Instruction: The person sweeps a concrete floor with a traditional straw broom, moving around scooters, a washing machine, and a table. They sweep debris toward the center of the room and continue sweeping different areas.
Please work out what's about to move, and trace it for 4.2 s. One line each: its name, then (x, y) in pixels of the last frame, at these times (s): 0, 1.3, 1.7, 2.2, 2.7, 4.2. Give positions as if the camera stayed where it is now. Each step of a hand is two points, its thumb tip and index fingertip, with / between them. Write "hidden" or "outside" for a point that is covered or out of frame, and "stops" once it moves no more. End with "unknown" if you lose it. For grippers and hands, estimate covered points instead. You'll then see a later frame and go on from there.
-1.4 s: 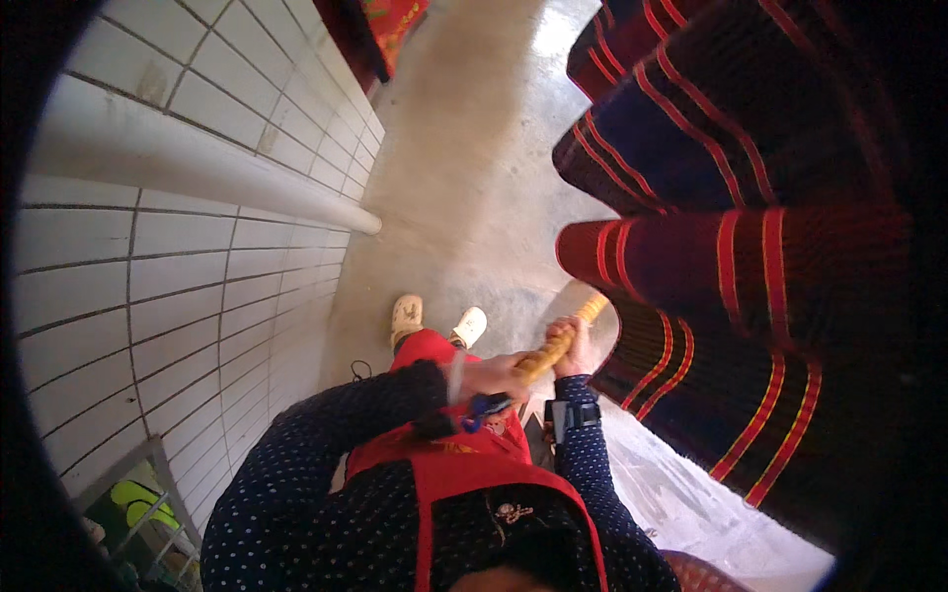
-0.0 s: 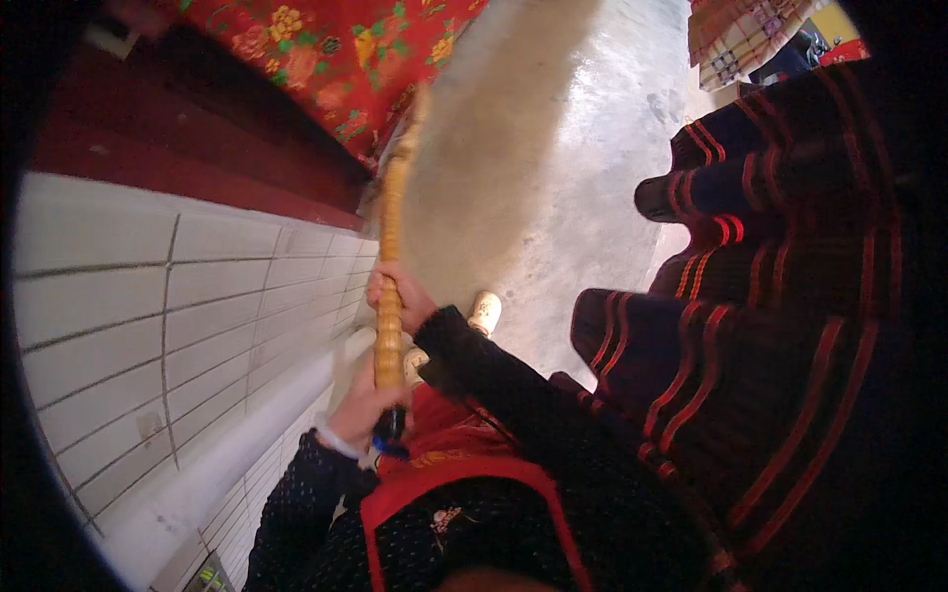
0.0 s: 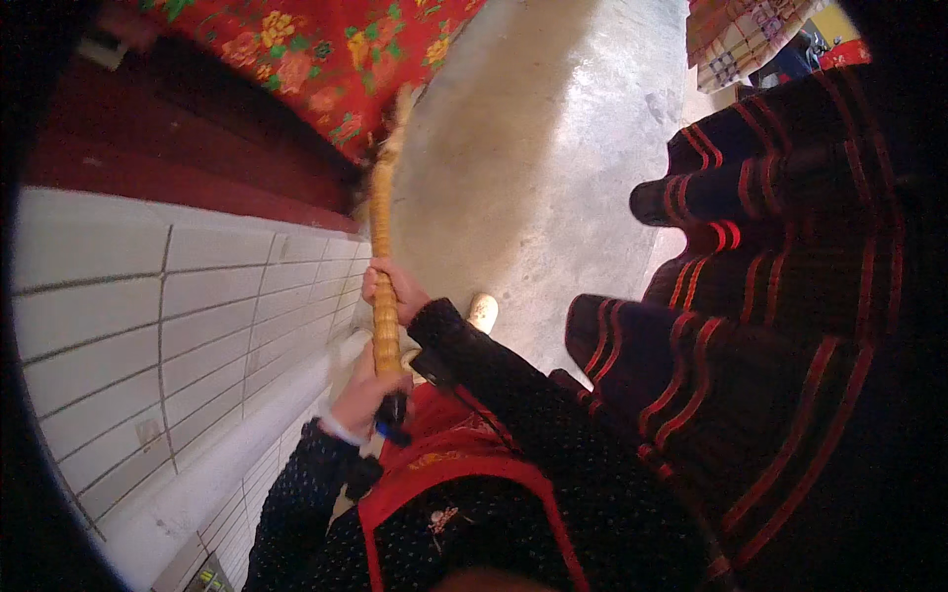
straw broom: (381, 219) (496, 12) outside outside outside outside
left hand: (406, 380)/(396, 346) (528, 52)/(518, 56) outside outside outside outside
right hand: (373, 264)/(377, 271) (481, 53)/(483, 58) (515, 3)/(515, 8) outside outside outside

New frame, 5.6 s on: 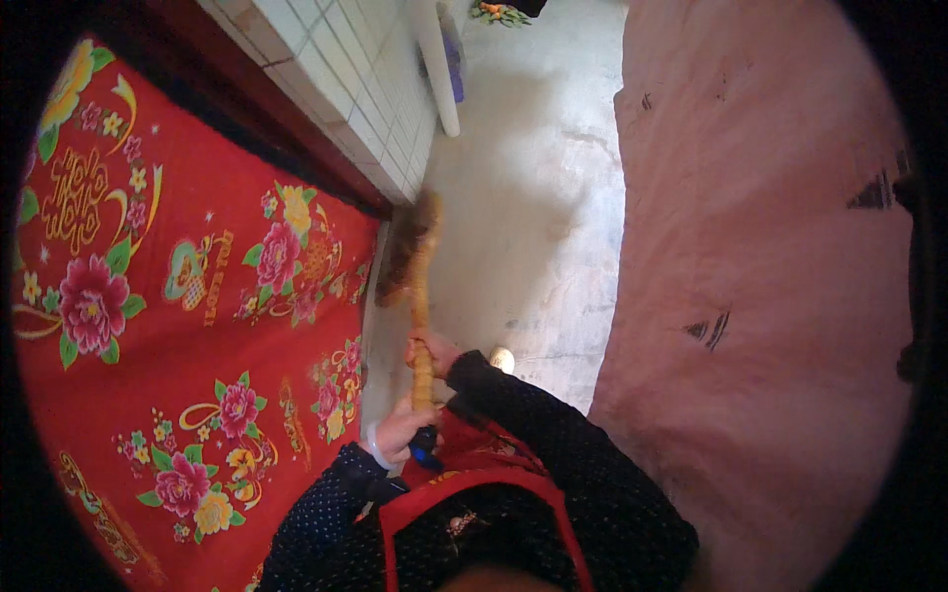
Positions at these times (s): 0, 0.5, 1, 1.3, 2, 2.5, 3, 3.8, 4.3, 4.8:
straw broom: (419, 296) (489, 193) (491, 125) (534, 77) (543, 44) (538, 24) (533, 40) outside outside outside
black trousers: (524, 7) (524, 7) (524, 7) (524, 7) (524, 7) outside outside outside hidden hidden
left hand: (437, 416)/(435, 396) (429, 324)/(439, 302) (472, 166)/(473, 170) (490, 87)/(493, 96) (558, 40)/(561, 52) outside (593, 3)/outside outside outside outside
right hand: (408, 330)/(415, 340) (451, 245)/(451, 254) (473, 161)/(472, 167) (497, 128)/(500, 110) (539, 71)/(536, 75) (565, 33)/(564, 35) (573, 55)/(568, 59) outside outside outside

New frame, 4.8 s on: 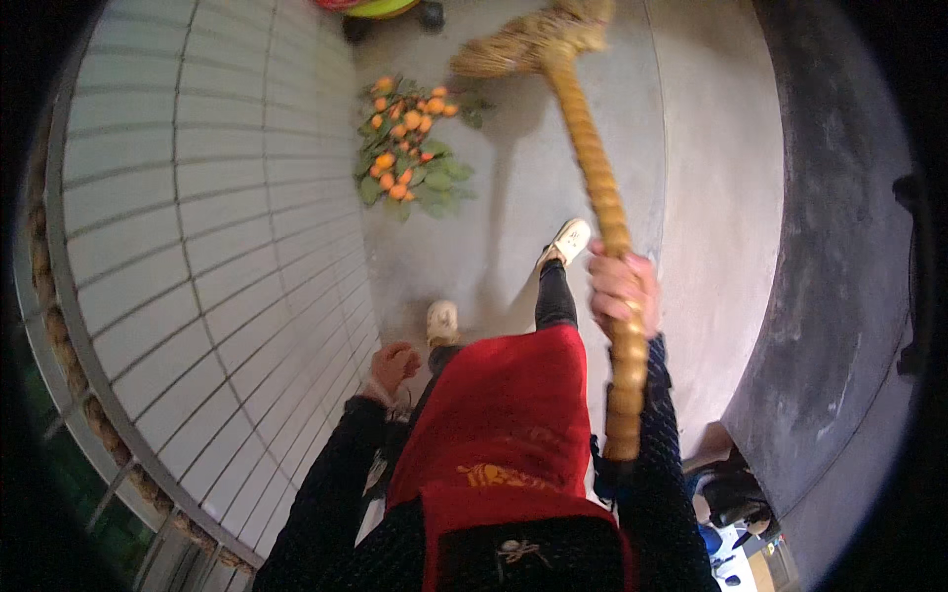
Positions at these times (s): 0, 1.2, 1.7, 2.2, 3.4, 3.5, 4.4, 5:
straw broom: (595, 170) (772, 25) outside (789, 2) (833, 83) (839, 115) (855, 154) (860, 213)
left hand: (407, 349)/(410, 345) (770, 48)/(767, 64) outside (805, 13)/(801, 15) (835, 74)/(831, 75) (843, 102)/(839, 102) (866, 103)/(859, 106) (893, 204)/(882, 202)
right hand: (633, 252)/(602, 244) (796, 76)/(795, 79) outside (773, 8)/(771, 9) (808, 67)/(805, 63) (815, 100)/(811, 95) (838, 109)/(832, 102) (854, 168)/(849, 164)

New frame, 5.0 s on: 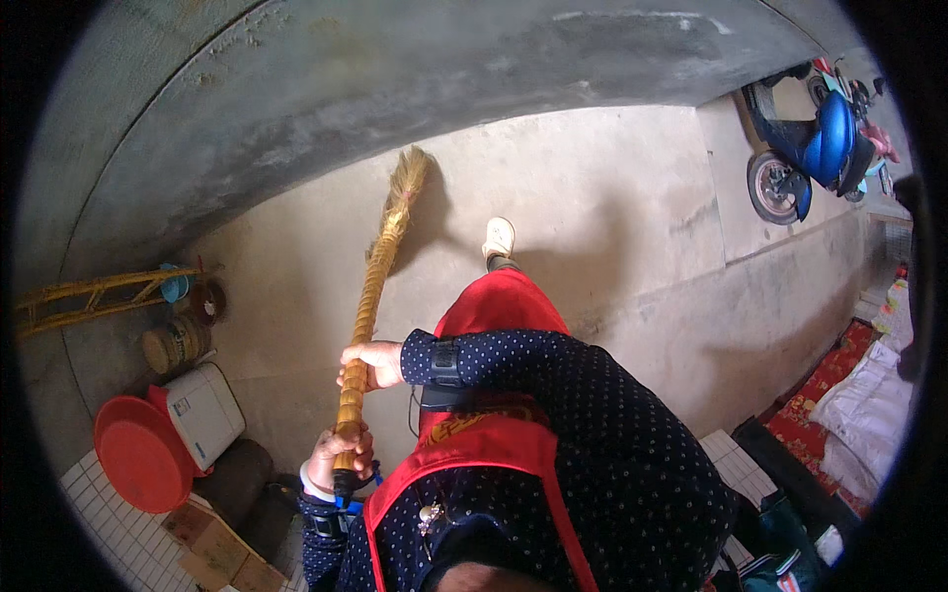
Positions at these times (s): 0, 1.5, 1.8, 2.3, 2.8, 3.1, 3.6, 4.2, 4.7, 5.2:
straw broom: (373, 289) (455, 405) (443, 416) (516, 399) (659, 335) (615, 313) (585, 246) (718, 167) (796, 231) (782, 274)
left hand: (351, 441)/(363, 428) (464, 504)/(466, 500) (450, 549)/(454, 538) (537, 524)/(538, 515) (647, 441)/(642, 438) (594, 501)/(593, 485) (606, 353)/(602, 352) (743, 262)/(730, 262) (793, 229)/(787, 231) (809, 169)/(799, 176)
right hand: (339, 359)/(342, 364) (433, 425)/(435, 426) (413, 471)/(413, 468) (478, 437)/(479, 439) (621, 343)/(621, 350) (551, 376)/(551, 380) (545, 256)/(547, 267) (674, 183)/(673, 187) (762, 214)/(760, 215) (761, 222)/(756, 218)

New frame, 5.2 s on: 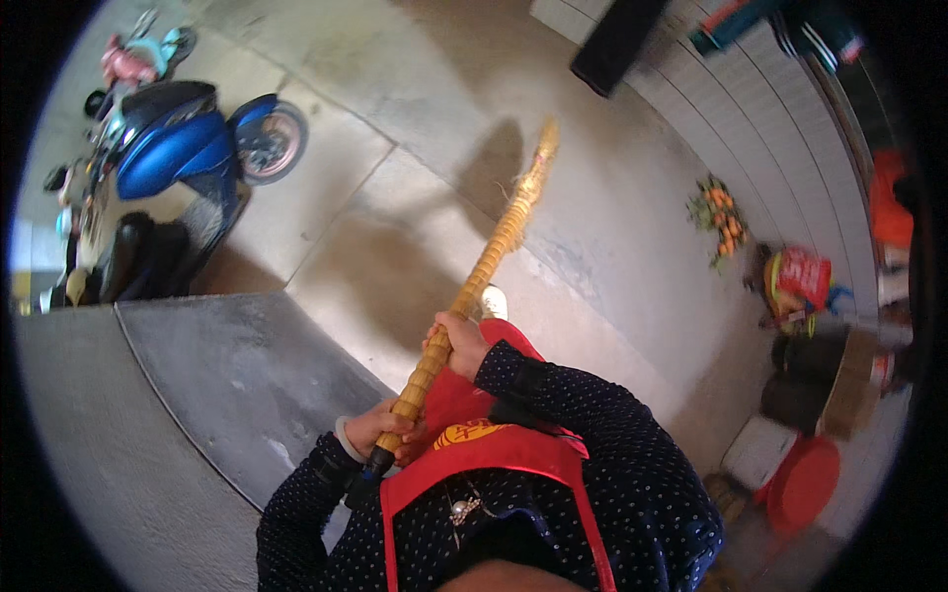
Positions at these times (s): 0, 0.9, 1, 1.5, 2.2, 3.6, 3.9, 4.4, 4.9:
straw broom: (481, 274) (439, 177) (439, 155) (515, 148) (341, 66) (375, 80) (335, 105) (240, 206) (294, 150)
left hand: (409, 427)/(421, 416) (421, 285)/(414, 276) (426, 275)/(421, 262) (453, 171)/(457, 176) (401, 95)/(394, 108) (463, 53)/(469, 58) (454, 38)/(450, 55) (319, 142)/(318, 155) (327, 114)/(332, 120)
right hand: (437, 316)/(436, 323) (401, 207)/(401, 213) (405, 188)/(406, 194) (481, 182)/(483, 181) (351, 96)/(357, 96) (403, 108)/(407, 104) (374, 123)/(381, 118) (274, 218)/(280, 217) (335, 166)/(338, 165)

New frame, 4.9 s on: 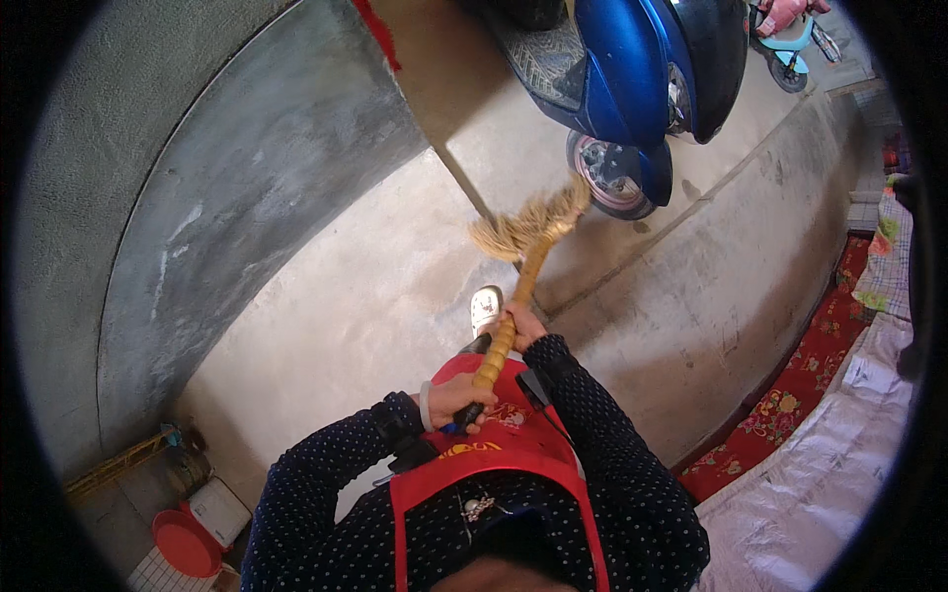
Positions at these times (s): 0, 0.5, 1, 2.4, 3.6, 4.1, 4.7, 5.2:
straw broom: (526, 284) (555, 316) (659, 336) (602, 275) (681, 344) (785, 271) (763, 344) (803, 189)
left hand: (498, 398)/(493, 395) (459, 480)/(451, 470) (638, 422)/(626, 423) (507, 280)/(502, 290) (676, 309)/(664, 315) (752, 342)/(746, 331) (776, 328)/(775, 326) (810, 240)/(807, 237)
right hand: (503, 307)/(502, 312) (479, 342)/(474, 351) (608, 322)/(606, 327) (535, 246)/(527, 247) (639, 301)/(635, 300) (748, 266)/(742, 268) (730, 326)/(731, 328) (772, 191)/(769, 194)

